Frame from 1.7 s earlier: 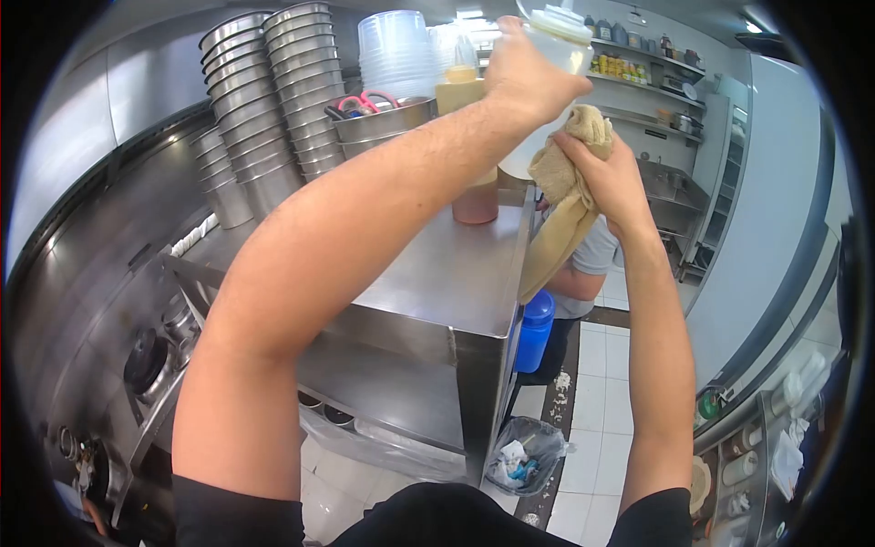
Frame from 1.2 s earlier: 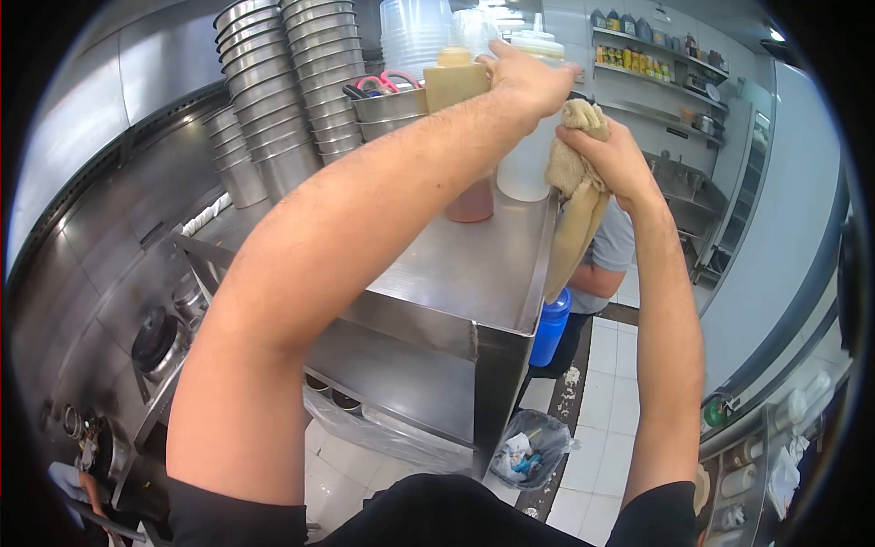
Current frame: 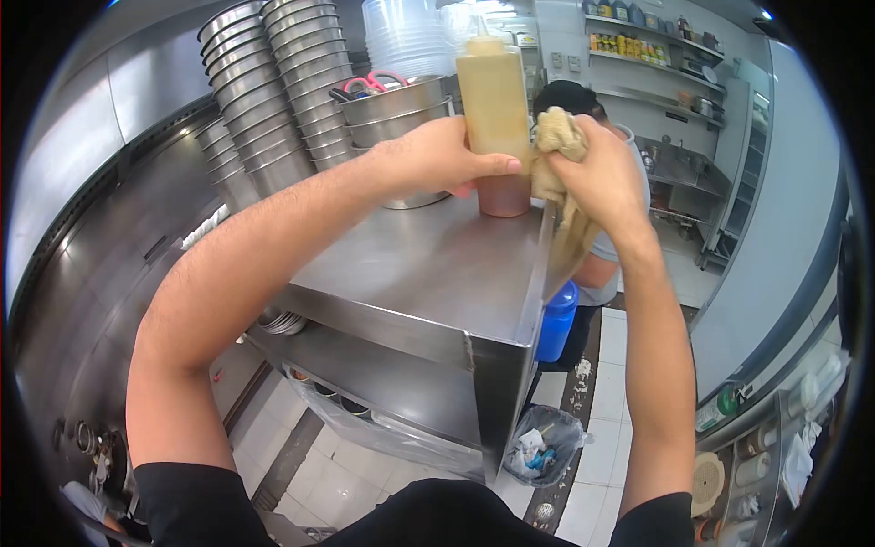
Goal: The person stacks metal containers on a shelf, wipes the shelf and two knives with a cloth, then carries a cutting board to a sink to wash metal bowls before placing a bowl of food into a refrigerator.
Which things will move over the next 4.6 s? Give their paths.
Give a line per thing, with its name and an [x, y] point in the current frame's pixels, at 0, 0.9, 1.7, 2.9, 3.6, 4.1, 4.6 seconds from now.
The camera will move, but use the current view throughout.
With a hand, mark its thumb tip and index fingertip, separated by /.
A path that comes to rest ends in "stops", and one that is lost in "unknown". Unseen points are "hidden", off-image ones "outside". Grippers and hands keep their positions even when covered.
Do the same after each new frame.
beige cloth: [562, 178] [383, 262] [200, 236] [438, 446] [208, 296] [281, 348] [508, 394]
left hand: [519, 170]/[493, 147] [129, 320]/[128, 306] [241, 371]/[241, 367] [290, 467]/[317, 368] [193, 276]/[181, 274] [271, 335]/[269, 319] [448, 418]/[467, 372]
right hand: [556, 154]/[569, 131] [335, 286]/[325, 257] [193, 259]/[194, 255] [343, 466]/[329, 391] [375, 477]/[379, 432] [549, 441]/[558, 415] [592, 537]/[602, 529]

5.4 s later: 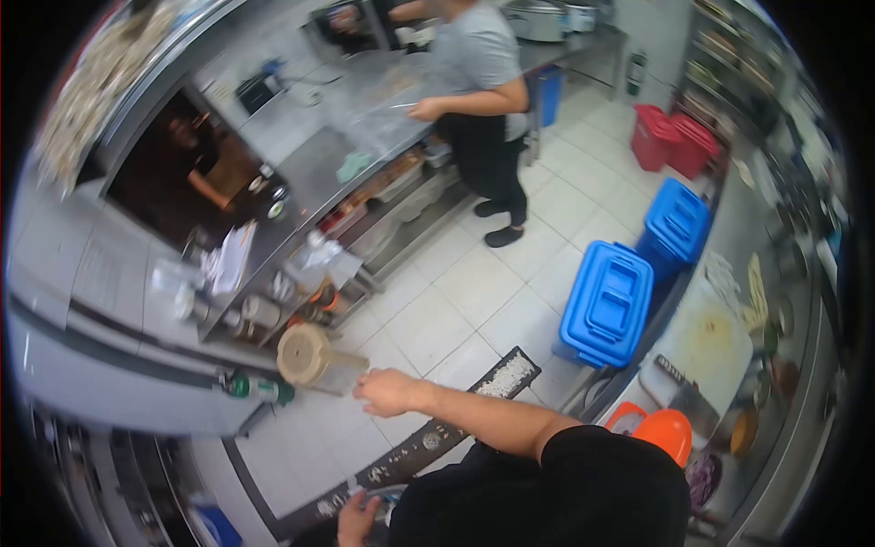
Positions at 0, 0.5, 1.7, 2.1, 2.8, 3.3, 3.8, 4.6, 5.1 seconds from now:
steel cleaver: [694, 406] [694, 406] [694, 406] [694, 406] [692, 410] [699, 411] [661, 378] [586, 375] [521, 365]
left hand: [377, 500]/[364, 490] [376, 451]/[377, 450] [333, 380]/[337, 381] [343, 367]/[347, 369] [387, 320]/[388, 324] [466, 238]/[463, 243] [576, 231]/[573, 233] [615, 253]/[616, 253] [717, 276]/[735, 286]
right hand: [369, 410]/[364, 398] [404, 371]/[407, 368] [469, 313]/[474, 317] [463, 322]/[469, 326] [671, 357]/[682, 376] [685, 368]/[692, 397] [656, 328]/[659, 349] [553, 341]/[563, 355] [492, 346]/[485, 348]

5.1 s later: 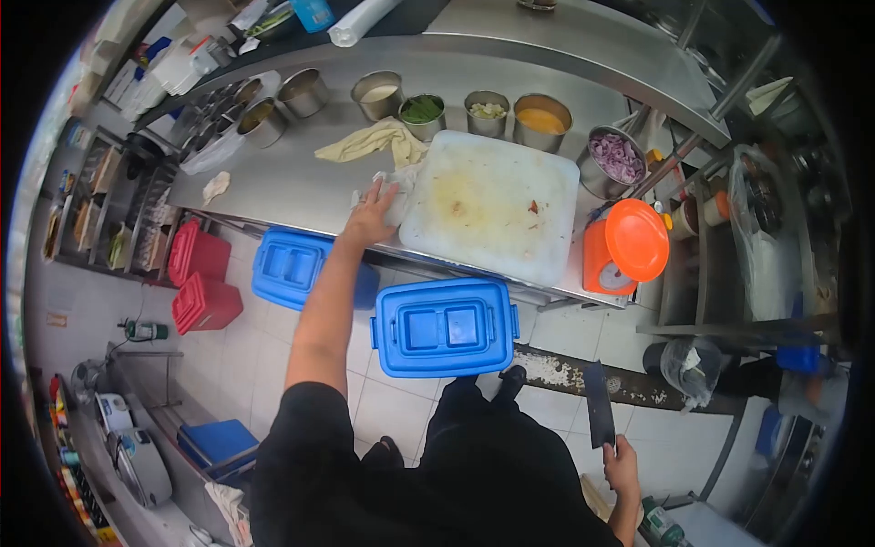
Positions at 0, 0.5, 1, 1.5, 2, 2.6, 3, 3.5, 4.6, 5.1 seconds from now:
steel cleaver: [599, 408] [626, 422] [705, 399] [726, 417] [722, 428] [713, 452] [716, 456] [715, 449] [724, 430] [714, 441]
white cloth: [388, 198] [360, 244] [624, 391] [692, 428] [727, 372] [725, 427] [745, 376] [745, 330] [719, 421] [735, 381]
left hand: [391, 219]/[396, 187] [347, 225]/[361, 217] [653, 363]/[668, 379] [713, 449]/[713, 430] [752, 383]/[749, 363] [722, 446]/[744, 427] [756, 392]/[749, 376] [767, 329]/[756, 333] [715, 435]/[735, 427] [741, 404]/[744, 384]
right hand: [608, 445]/[611, 448] [619, 461]/[610, 468] [683, 450]/[667, 452] [701, 460]/[691, 457] [704, 466]/[691, 470] [690, 472]/[694, 465] [691, 499]/[694, 493] [684, 497]/[668, 502] [680, 474]/[684, 477] [674, 483]/[679, 486]

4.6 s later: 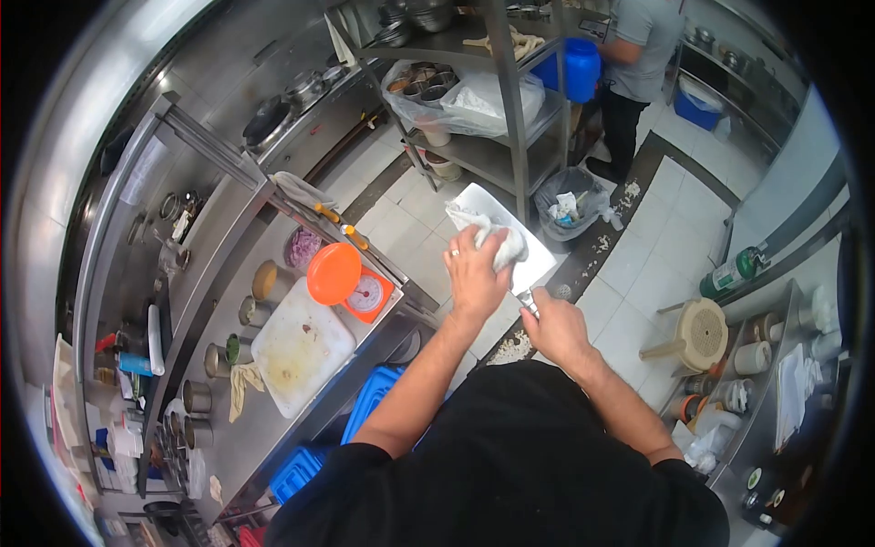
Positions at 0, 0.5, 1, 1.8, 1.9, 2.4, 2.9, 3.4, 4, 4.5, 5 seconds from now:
steel cleaver: [506, 238] [517, 253] [535, 242] [525, 220] [519, 209] [520, 201] [529, 239] [531, 240] [531, 233] [535, 235] [540, 196]
white cloth: [498, 242] [466, 212] [462, 222] [534, 220] [550, 233] [548, 214] [469, 193] [516, 233] [536, 241] [497, 201] [526, 257]
left hand: [500, 256]/[496, 228] [480, 213]/[467, 203] [466, 208]/[468, 210] [532, 229]/[530, 205] [544, 242]/[543, 217] [545, 223]/[538, 204] [472, 183]/[454, 181] [511, 238]/[511, 214] [537, 246]/[543, 230] [493, 205]/[489, 185] [511, 223]/[510, 216]
right hand: [525, 313]/[539, 306] [539, 320]/[553, 313] [554, 311]/[567, 305] [547, 292]/[558, 284] [547, 287]/[558, 279] [546, 277]/[557, 270] [552, 307]/[565, 299] [552, 309]/[566, 301] [553, 305]/[565, 297] [553, 301]/[567, 294] [553, 279]/[566, 272]

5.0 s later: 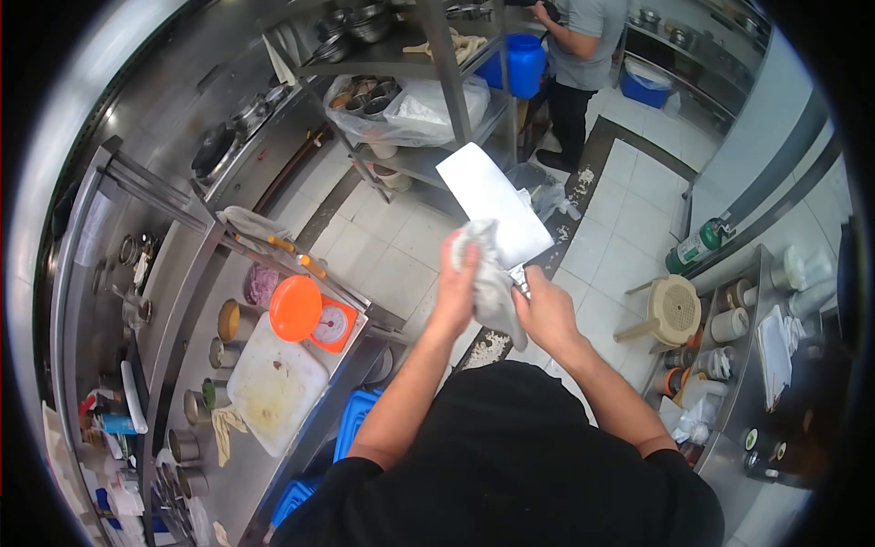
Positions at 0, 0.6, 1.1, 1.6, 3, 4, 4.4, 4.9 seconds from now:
steel cleaver: [495, 208] [479, 235] [467, 219] [466, 275] [502, 254] [345, 298] stops
white cloth: [487, 273] [371, 211] [494, 244] [414, 203] [467, 306] [327, 419] [318, 429] [330, 431]
yellow-handled chef's knife: [313, 268] [313, 268] [313, 268] [313, 268] [313, 268] [313, 268] [313, 268] [336, 254]
left hand: [467, 242]/[466, 232] [347, 186]/[348, 183] [502, 266]/[494, 224] [430, 196]/[412, 195] [482, 315]/[479, 289] [298, 418]/[315, 402] [308, 437]/[302, 419] [315, 439]/[317, 418]
right hand: [517, 291]/[530, 283] [499, 312]/[505, 306] [527, 278]/[511, 308] [523, 313]/[513, 339] [485, 281]/[481, 284] [336, 292]/[345, 289] [310, 237]/[329, 242] [315, 284]/[322, 281]

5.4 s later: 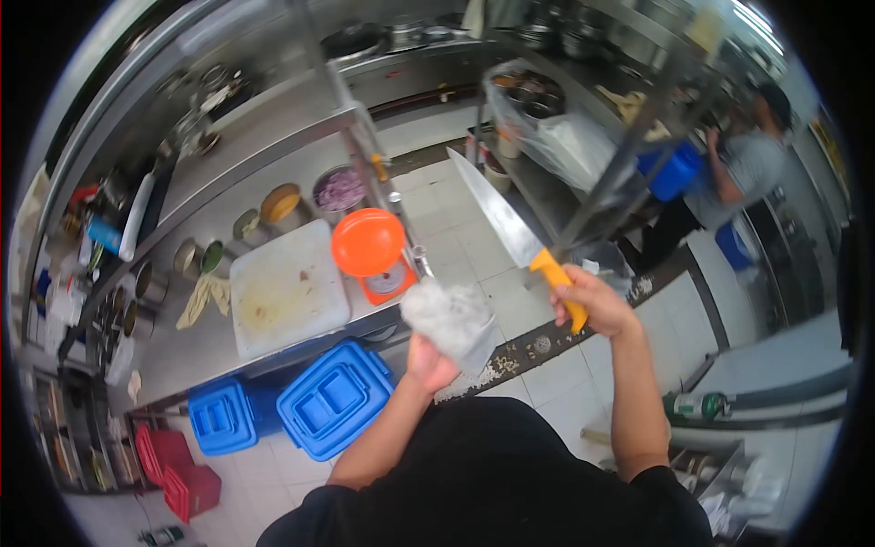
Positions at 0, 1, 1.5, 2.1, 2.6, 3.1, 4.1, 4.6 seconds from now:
white cloth: [451, 320] [582, 237] [597, 219] [602, 313] [603, 282] [614, 317] [599, 259] [543, 202]
yellow-handled chef's knife: [524, 242] [583, 312] [603, 320] [621, 285] [611, 303] [617, 295] [620, 310] [637, 322]
left hand: [426, 305]/[461, 293] [598, 250]/[594, 232] [612, 223]/[609, 207] [607, 305]/[613, 310] [616, 289]/[617, 280] [627, 328]/[631, 317] [619, 253]/[616, 246] [551, 181]/[562, 186]
right hand: [558, 286]/[554, 284] [585, 351]/[586, 361] [616, 355]/[599, 368] [605, 346]/[617, 343] [601, 348]/[616, 346] [617, 355]/[632, 350] [610, 356]/[625, 356] [621, 379]/[626, 385]

